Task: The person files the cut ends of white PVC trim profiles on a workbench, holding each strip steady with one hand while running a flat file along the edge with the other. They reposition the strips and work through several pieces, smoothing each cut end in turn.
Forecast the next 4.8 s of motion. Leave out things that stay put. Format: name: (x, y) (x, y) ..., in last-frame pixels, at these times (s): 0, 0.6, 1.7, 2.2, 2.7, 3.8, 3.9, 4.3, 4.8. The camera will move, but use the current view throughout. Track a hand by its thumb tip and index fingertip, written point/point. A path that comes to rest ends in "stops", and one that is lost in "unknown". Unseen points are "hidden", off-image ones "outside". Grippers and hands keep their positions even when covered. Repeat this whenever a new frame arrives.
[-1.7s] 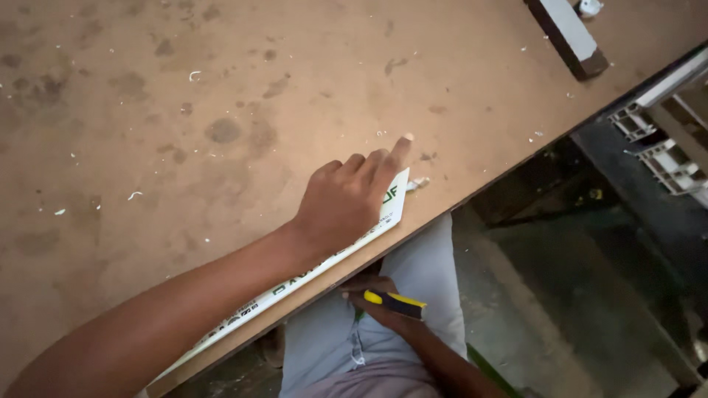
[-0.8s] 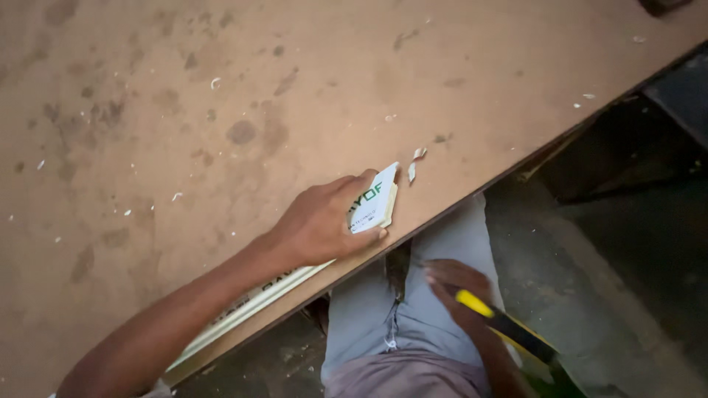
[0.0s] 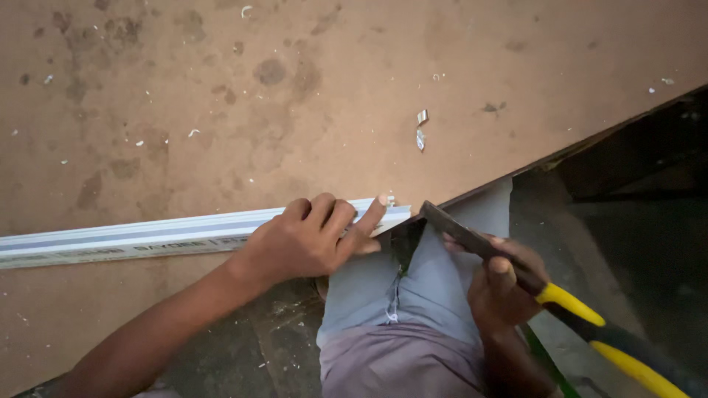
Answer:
white PVC profile with large green lettering: (199, 234) (210, 224) (217, 221) (221, 223) (219, 222) (222, 227) stops
flat file with yellow and black handle: (553, 295) (526, 315) (597, 249) (566, 281) (617, 349) (594, 371) (564, 261) (553, 306) (555, 375)
left hand: (373, 236)/(380, 194) (366, 227)/(375, 180) (330, 223)/(336, 173) (333, 217)/(343, 171) (330, 211)/(338, 167) (316, 204)/(326, 169) (320, 199)/(326, 168) (315, 203)/(323, 175) (313, 201)/(322, 168)
right hand: (495, 268)/(494, 241) (469, 268)/(483, 247) (539, 199)/(567, 198) (600, 241)/(655, 257) (622, 289)/(654, 309) (536, 233)/(540, 258) (495, 172)/(505, 195) (508, 206)/(515, 234) (525, 254)/(527, 273)

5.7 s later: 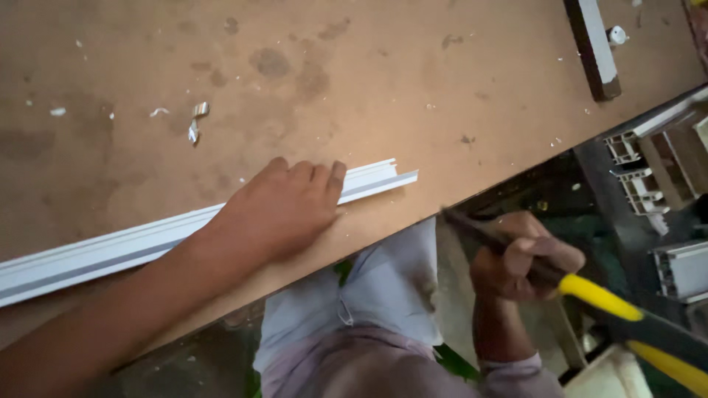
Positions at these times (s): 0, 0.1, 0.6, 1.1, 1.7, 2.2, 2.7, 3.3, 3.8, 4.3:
white PVC profile with large green lettering: (188, 230) (181, 228) (226, 272) (163, 261) (301, 240) (287, 237) (266, 231) (222, 220) (186, 219) (96, 269)
flat file with yellow and black handle: (570, 285) (551, 287) (455, 267) (438, 251) (409, 260) (455, 238) (433, 259) (559, 344) (413, 219) (568, 264)
left hand: (320, 208)/(332, 164) (327, 219)/(333, 168) (324, 266)/(333, 226) (332, 267)/(333, 222) (261, 254)/(279, 214) unknown
right hand: (524, 237)/(526, 239) (505, 250)/(506, 245) (407, 242)/(406, 221) (396, 236)/(391, 220) (401, 230)/(399, 227) (436, 232)/(436, 234) (422, 255)/(421, 263) (561, 334)/(527, 309) (424, 251)/(416, 276) (537, 280)/(515, 288)

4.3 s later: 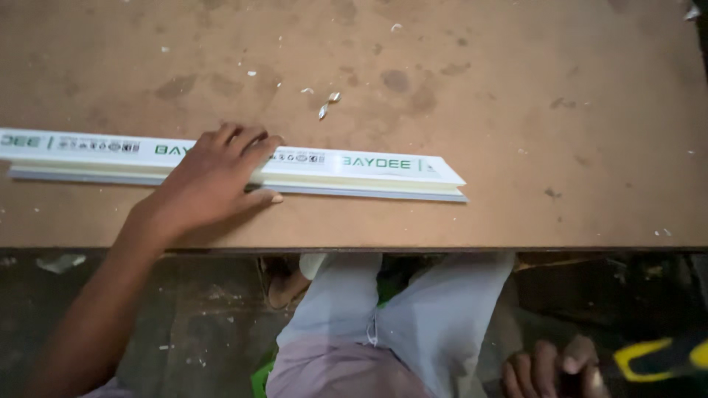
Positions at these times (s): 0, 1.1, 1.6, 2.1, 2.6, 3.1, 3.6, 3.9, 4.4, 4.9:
white PVC profile with large green lettering: (232, 164) outside outside outside outside hidden hidden hidden hidden hidden
white PVC profile with dark lettering and square logos: outside outside outside outside outside (493, 212) (208, 278) (230, 243) (236, 179) (256, 165)
flat file with yellow and black handle: (636, 359) (520, 369) (522, 374) (538, 367) (544, 361) (472, 321) (457, 310) (443, 313) (495, 345) (603, 371)
left hand: (276, 197)/(272, 143) outside unknown
right hand: (592, 365)/(562, 361) (496, 359)/(490, 355) (506, 375)/(502, 365) (523, 372)/(511, 364) (524, 346)/(509, 352) (459, 310)/(433, 321) (437, 297)/(412, 288) (417, 299)/(401, 296) (455, 311)/(450, 299) (556, 319)/(542, 301)

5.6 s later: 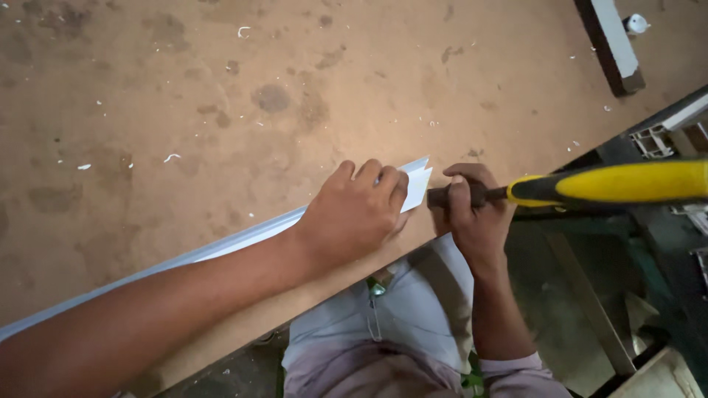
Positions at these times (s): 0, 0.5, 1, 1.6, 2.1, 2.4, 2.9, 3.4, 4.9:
white PVC profile with dark lettering and square logos: (243, 241) (239, 242) (245, 245) (246, 245) (231, 249) (221, 247) (220, 247) (214, 249) (256, 259)
flat file with yellow and black handle: (531, 192) (555, 159) (558, 158) (553, 163) (548, 152) (535, 150) (529, 156) (536, 162) (483, 291)
left hand: (399, 213)/(391, 183) (396, 210)/(393, 176) (399, 215)/(390, 179) (398, 211)/(394, 173) (384, 212)/(388, 188) (389, 207)/(389, 184) (391, 202)/(391, 181) (389, 212)/(388, 193) (408, 201)/(420, 169)
right hand: (460, 175)/(452, 170) (482, 148)/(477, 141) (482, 151)/(477, 149) (481, 151)/(475, 149) (485, 149)/(476, 145) (484, 151)/(473, 145) (483, 147)/(472, 146) (480, 156)/(466, 155) (451, 247)/(447, 241)

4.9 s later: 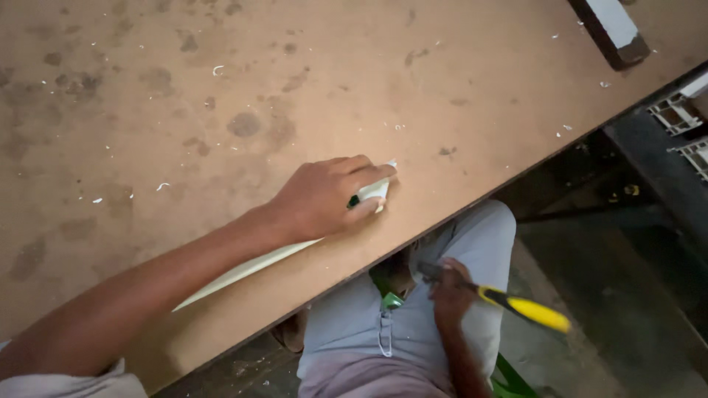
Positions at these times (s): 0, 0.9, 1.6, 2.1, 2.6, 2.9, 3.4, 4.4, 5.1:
white PVC profile with dark lettering and square logos: (243, 271) (255, 272) (378, 186) (379, 193) (382, 177) (383, 187) (262, 266) (266, 266) (271, 258)
flat file with yellow and black handle: (490, 295) (461, 249) (458, 245) (451, 243) stops
left hand: (375, 206)/(388, 174) (364, 202)/(376, 191) (359, 212)/(368, 200) (364, 210)/(383, 186) (361, 231)/(362, 217) (359, 220)/(372, 201) (375, 206)/(386, 171) (378, 206)/(382, 182) (387, 209)/(385, 183)
right hand: (453, 250)/(449, 245) (423, 245)/(416, 246) (420, 241)/(413, 238) (416, 239)/(410, 251) stops

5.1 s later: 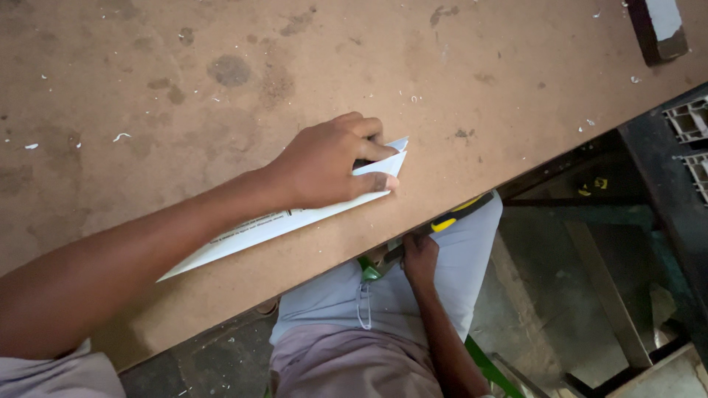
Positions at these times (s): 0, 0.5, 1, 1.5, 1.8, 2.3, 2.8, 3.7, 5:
flat file with yellow and black handle: (438, 224) (438, 225) (438, 226) (439, 225) (440, 225) (439, 225) (441, 228) (553, 162) (548, 295)
left hand: (391, 192)/(390, 161) (379, 182)/(390, 159) (392, 186)/(389, 163) (378, 183)/(394, 160) (371, 188)/(396, 163) (365, 202)/(393, 158) (381, 196)/(397, 157) (376, 173)/(403, 153) (370, 182)/(395, 174)
right hand: (403, 217)/(396, 231) (403, 216)/(397, 230) (402, 216)/(395, 226) (403, 212)/(397, 227) (403, 213)/(399, 222) (402, 209)/(395, 226) (405, 215)/(398, 227) (460, 156)/(449, 153) (477, 261)/(466, 258)

